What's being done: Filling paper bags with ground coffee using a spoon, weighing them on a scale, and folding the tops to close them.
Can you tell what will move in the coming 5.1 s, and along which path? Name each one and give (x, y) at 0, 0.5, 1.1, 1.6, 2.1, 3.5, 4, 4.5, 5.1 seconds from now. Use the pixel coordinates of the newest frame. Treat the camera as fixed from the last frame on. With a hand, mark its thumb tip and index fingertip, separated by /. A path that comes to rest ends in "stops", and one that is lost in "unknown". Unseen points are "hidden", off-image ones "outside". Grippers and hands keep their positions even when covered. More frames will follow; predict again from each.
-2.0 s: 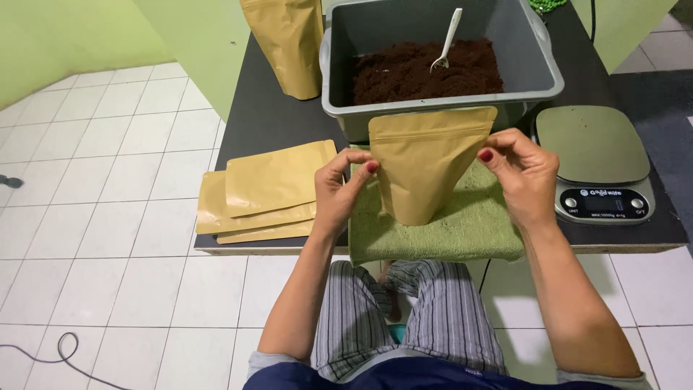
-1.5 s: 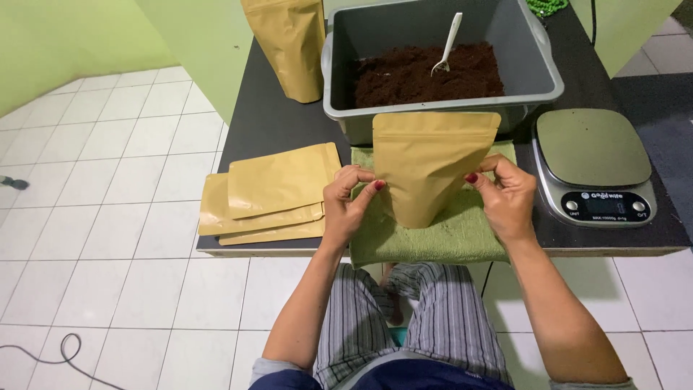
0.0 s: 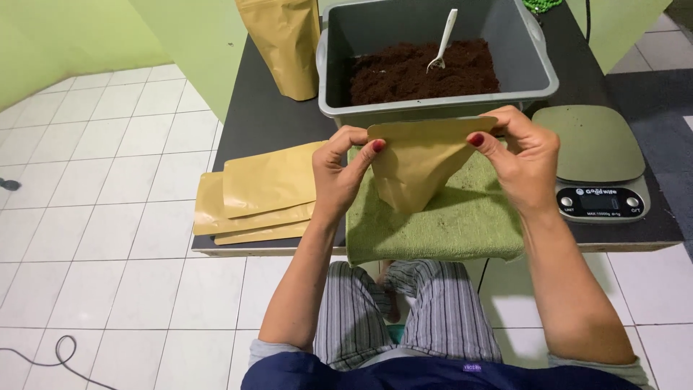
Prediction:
filled kraft paper pouch: (420, 161) (420, 157) (421, 158) (419, 161) (419, 164) (424, 167) (412, 175) (418, 158) (419, 160)
left hand: (383, 142)/(381, 142) (381, 146)/(380, 138) (385, 162)/(381, 159) (387, 184)/(383, 180) (413, 137)/(406, 115) (382, 137)/(366, 141) (411, 124)/(388, 131) (374, 130)/(364, 133) (376, 146)/(376, 148)
right hand: (467, 130)/(469, 129) (465, 138)/(466, 134) (461, 146)/(462, 150) (449, 176)/(449, 175) (437, 132)/(439, 100) (461, 128)/(462, 132) (430, 126)/(432, 121) (478, 120)/(486, 126) (467, 130)/(464, 128)

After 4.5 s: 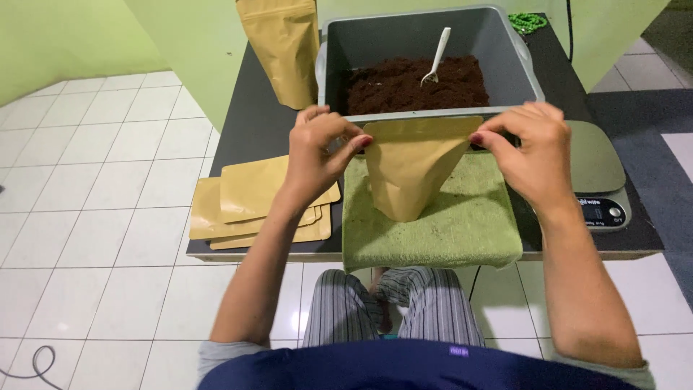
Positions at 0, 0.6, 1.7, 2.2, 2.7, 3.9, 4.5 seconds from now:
filled kraft paper pouch: (414, 166) (415, 168) (416, 166) (415, 164) (416, 167) (395, 166) (260, 73)
left hand: (372, 138)/(363, 141) (374, 155)/(374, 156) (377, 182)/(381, 182) (375, 182)/(376, 177) (374, 187)/(376, 188) (356, 185)/(361, 184) (247, 109)/(247, 108)
right hand: (470, 132)/(478, 137) (460, 141)/(457, 140) (445, 181)/(442, 177) (451, 183)/(449, 177) (439, 190)/(438, 190) (432, 196)/(432, 194) (429, 196)/(430, 196)

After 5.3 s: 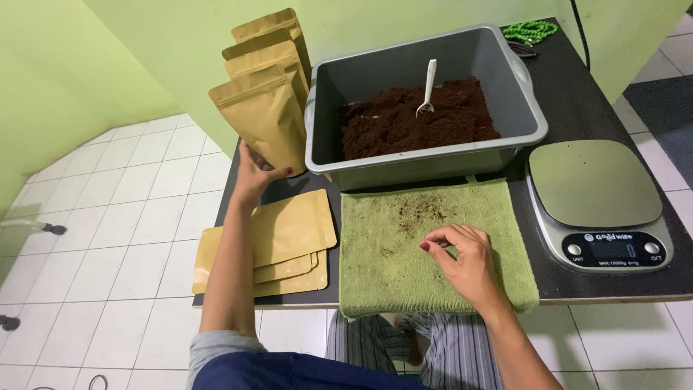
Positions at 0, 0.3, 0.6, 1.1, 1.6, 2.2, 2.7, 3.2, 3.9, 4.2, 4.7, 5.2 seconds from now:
filled kraft paper pouch: (265, 124) (268, 115) (273, 105) (275, 94) (278, 94) (278, 94) (278, 97) (279, 94) (271, 121) stops
empty kraft paper pouch: (284, 229) (284, 229) (284, 229) (284, 229) (284, 229) (284, 229) (284, 229) (284, 229) (287, 230) (289, 229) (269, 221) (381, 264)
left hand: (295, 170)/(250, 132) (307, 159)/(246, 125) (306, 150)/(259, 118) (308, 139)/(272, 115) (224, 97)/(258, 83) (228, 63)/(273, 52) (287, 136)/(262, 103) (294, 147)/(262, 117) (294, 284)/(285, 203) (295, 268)/(300, 198) (265, 275)/(263, 182) (363, 333)/(364, 235)
right hand: (424, 242)/(426, 242) (428, 242)/(427, 242) (424, 251)/(427, 241) (423, 249)/(426, 241) (426, 247)/(429, 242) (429, 241)/(431, 242) (428, 242)/(429, 243) (429, 245)/(430, 241) (427, 245)/(426, 243) (425, 247)/(425, 245) (421, 247)/(424, 247) (438, 239)/(437, 241)

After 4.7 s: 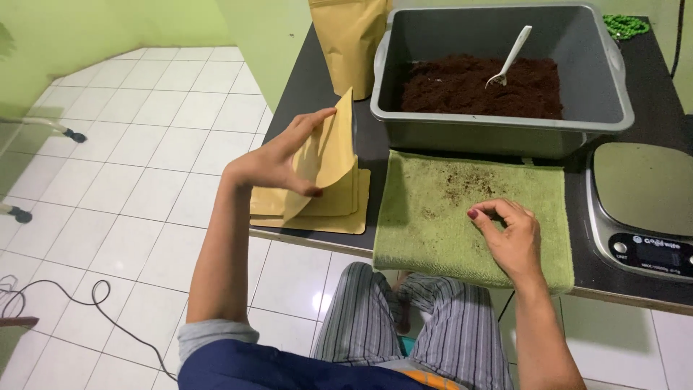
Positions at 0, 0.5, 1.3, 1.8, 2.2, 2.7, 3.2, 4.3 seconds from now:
empty kraft paper pouch: (324, 155) (435, 216) (434, 245) (393, 227) (381, 245) (387, 234) (395, 231) (392, 247)
left hand: (324, 200)/(337, 109) (416, 272)/(448, 174) (460, 275)/(432, 233) (377, 294)/(365, 217) (341, 252)/(394, 213) (354, 231)/(415, 214) (364, 231)/(416, 211) (340, 213)/(376, 205)
right hand: (472, 211)/(473, 212) (501, 204)/(497, 206) (509, 277)/(507, 264) (454, 264)/(451, 257) (420, 285)/(411, 275) (437, 261)/(429, 257) (402, 272)/(415, 258) (433, 296)/(424, 306)

